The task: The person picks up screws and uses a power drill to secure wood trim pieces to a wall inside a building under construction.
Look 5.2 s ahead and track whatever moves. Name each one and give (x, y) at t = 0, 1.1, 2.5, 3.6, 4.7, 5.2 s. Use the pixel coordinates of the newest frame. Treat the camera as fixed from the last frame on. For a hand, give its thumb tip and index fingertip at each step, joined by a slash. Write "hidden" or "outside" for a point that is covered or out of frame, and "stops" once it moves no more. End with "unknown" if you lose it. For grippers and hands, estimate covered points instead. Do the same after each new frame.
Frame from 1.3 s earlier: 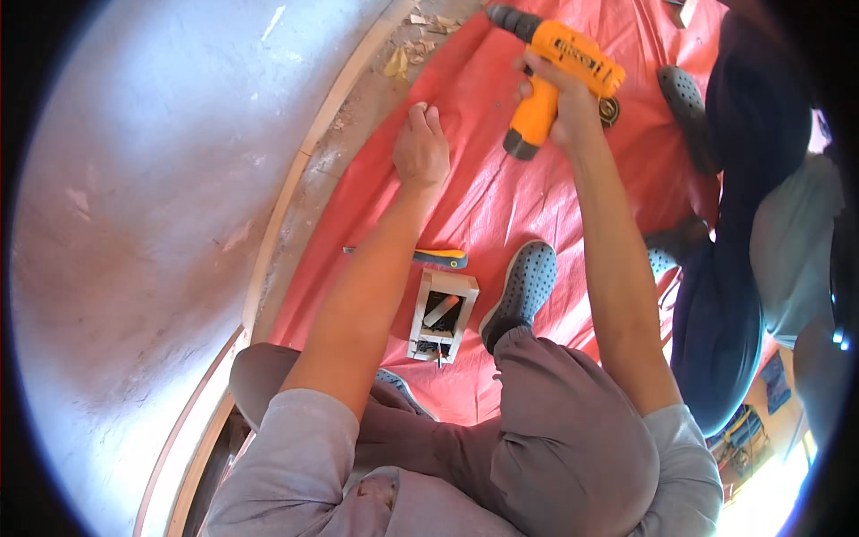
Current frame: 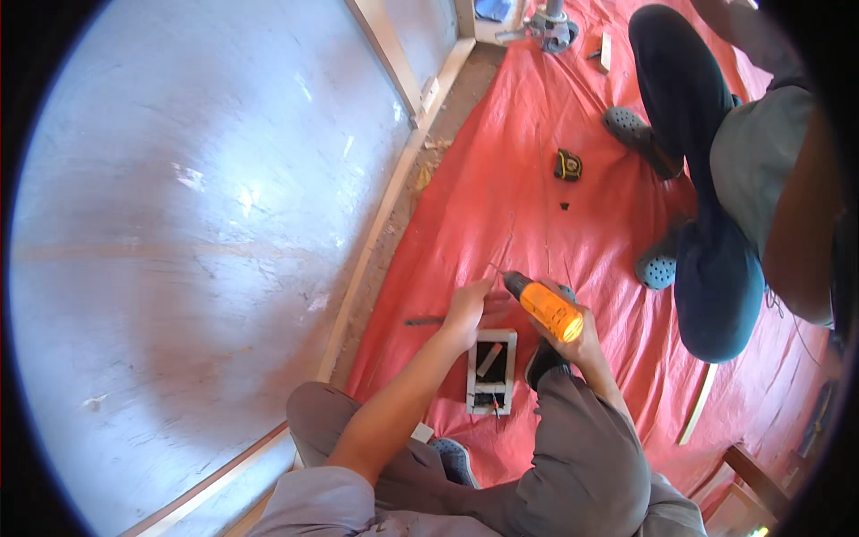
orange cordless drill: (546, 309) (535, 262) (542, 268) (546, 260) (537, 261) (534, 257)
left hand: (481, 274)/(492, 281) (167, 229)/(156, 226) unknown
right hand: (532, 317)/(542, 286) (539, 282)/(543, 268) (544, 285)/(547, 263) (548, 281)/(552, 265) (544, 282)/(547, 266) (541, 278)/(546, 265)

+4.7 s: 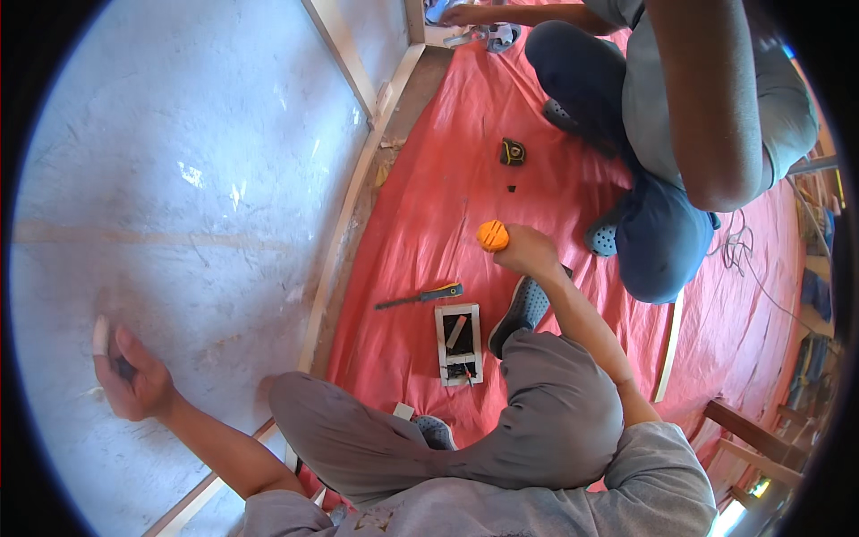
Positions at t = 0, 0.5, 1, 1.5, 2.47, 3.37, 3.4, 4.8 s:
orange cordless drill: (493, 236) (488, 232) (492, 229) (492, 229) (493, 265) (490, 258) (491, 259) (563, 514)
left hand: (116, 333)/(102, 324) (100, 378)/(88, 370) (101, 369)/(91, 365) (102, 371)/(93, 367) (94, 366)/(87, 363) (99, 362)/(84, 364) (99, 362)/(85, 364) (97, 359)/(88, 356)
right hand: (501, 254)/(503, 240) (498, 251)/(502, 240) (496, 250)/(502, 241) (490, 250)/(502, 241) (504, 280)/(487, 245) (506, 266)/(491, 239) (507, 266)/(492, 239) unknown

